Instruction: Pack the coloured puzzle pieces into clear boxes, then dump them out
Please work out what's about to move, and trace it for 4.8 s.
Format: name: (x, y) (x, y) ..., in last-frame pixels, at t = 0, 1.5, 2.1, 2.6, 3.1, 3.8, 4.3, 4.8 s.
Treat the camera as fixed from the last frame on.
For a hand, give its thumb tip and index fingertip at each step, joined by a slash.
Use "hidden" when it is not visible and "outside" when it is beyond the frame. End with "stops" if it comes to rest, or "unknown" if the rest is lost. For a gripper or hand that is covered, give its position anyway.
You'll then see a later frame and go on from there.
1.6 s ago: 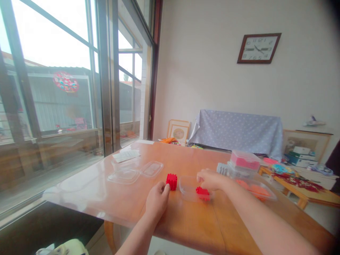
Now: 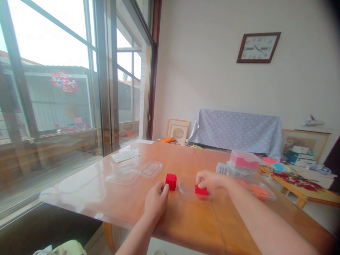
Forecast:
left hand: (167, 186)/(165, 195) (168, 186)/(166, 195) (171, 188)/(170, 195) (179, 195)/(177, 202) (188, 197)/(183, 203) (196, 184)/(195, 185) unknown
right hand: (203, 187)/(199, 186) (203, 181)/(204, 186) (206, 173)/(204, 181) (205, 179)/(206, 186) (206, 178)/(206, 184) stops

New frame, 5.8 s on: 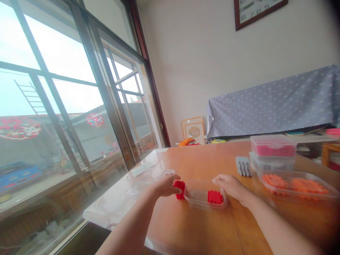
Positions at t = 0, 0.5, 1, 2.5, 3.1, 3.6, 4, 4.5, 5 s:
red puzzle piece: (179, 184) (179, 180) (196, 190) (199, 195) hidden hidden hidden hidden hidden
red puzzle piece: hidden (181, 186) hidden (184, 180) (198, 193) stops
red puzzle piece: hidden hidden hidden (181, 190) (181, 190) (181, 190) (181, 190) (180, 185) (193, 187)
left hand: (178, 192)/(181, 180) (180, 188)/(181, 178) (200, 200)/(197, 184) (183, 188)/(184, 179) (196, 193)/(197, 186) (198, 195)/(198, 203) (182, 181)/(188, 181) (176, 193)/(179, 182) (191, 194)/(190, 183)
right hand: (214, 180)/(216, 186) (214, 175)/(217, 184) (216, 172)/(216, 182) (216, 182)/(215, 184) stops

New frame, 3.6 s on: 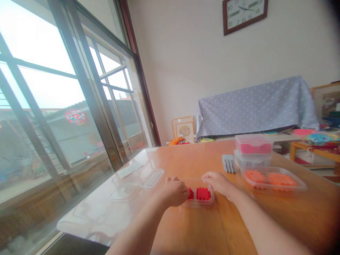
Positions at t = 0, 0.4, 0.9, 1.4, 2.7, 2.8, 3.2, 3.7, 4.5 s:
red puzzle piece: (169, 191) (169, 191) (169, 186) (181, 187) (189, 193) (189, 193) (187, 192) (187, 192) (189, 194)
left hand: (187, 194)/(186, 203) (170, 181)/(177, 181) (165, 194)/(167, 183) (179, 194)/(179, 183) (188, 195)/(191, 193) (188, 194)/(190, 193) (186, 185)/(188, 185) (183, 183)/(188, 184) (186, 191)/(193, 195)

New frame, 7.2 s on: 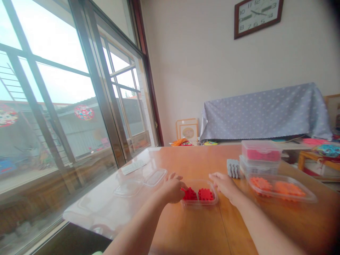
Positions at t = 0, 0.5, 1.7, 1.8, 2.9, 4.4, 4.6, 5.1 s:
red puzzle piece: hidden (172, 189) (186, 189) (186, 190) (188, 192) hidden hidden hidden
red puzzle piece: hidden hidden hidden hidden (172, 189) (188, 191) stops
left hand: (182, 196)/(189, 193) (170, 189)/(174, 179) (184, 197)/(185, 187) (185, 197)/(186, 187) (169, 194)/(173, 183) (181, 191)/(187, 193) (170, 188)/(176, 181) (167, 196)/(169, 185)

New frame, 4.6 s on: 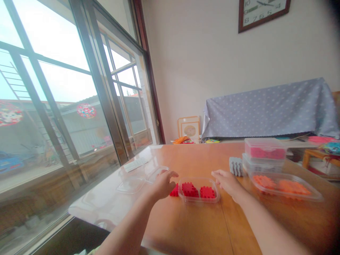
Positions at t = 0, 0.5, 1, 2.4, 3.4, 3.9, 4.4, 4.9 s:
red puzzle piece: (175, 189) (173, 186) (197, 184) (207, 190) hidden hidden hidden hidden
red puzzle piece: hidden hidden hidden (174, 189) (206, 188) stops
left hand: (171, 185)/(178, 178) (169, 194)/(171, 183) (193, 192)/(196, 184) (171, 197)/(172, 185) (204, 194)/(207, 188) (195, 186)/(203, 185) (172, 199)/(177, 188) (170, 192)/(171, 185)

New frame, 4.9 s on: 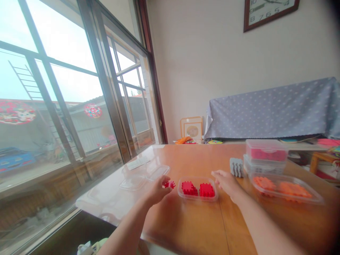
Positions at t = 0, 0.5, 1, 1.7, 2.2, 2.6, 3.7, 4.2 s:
red puzzle piece: (169, 185) (198, 182) (187, 183) stops
clear plastic lid: (159, 173) (159, 173) (159, 173) (159, 173) (159, 173) (161, 173) (198, 184) (198, 186)
left hand: (170, 190)/(171, 183) (198, 189)/(200, 181) (185, 188)/(188, 181) (180, 185)/(185, 183) (159, 183)/(160, 180) (159, 183)/(160, 183) (183, 193)/(187, 192) (179, 181)/(176, 189)

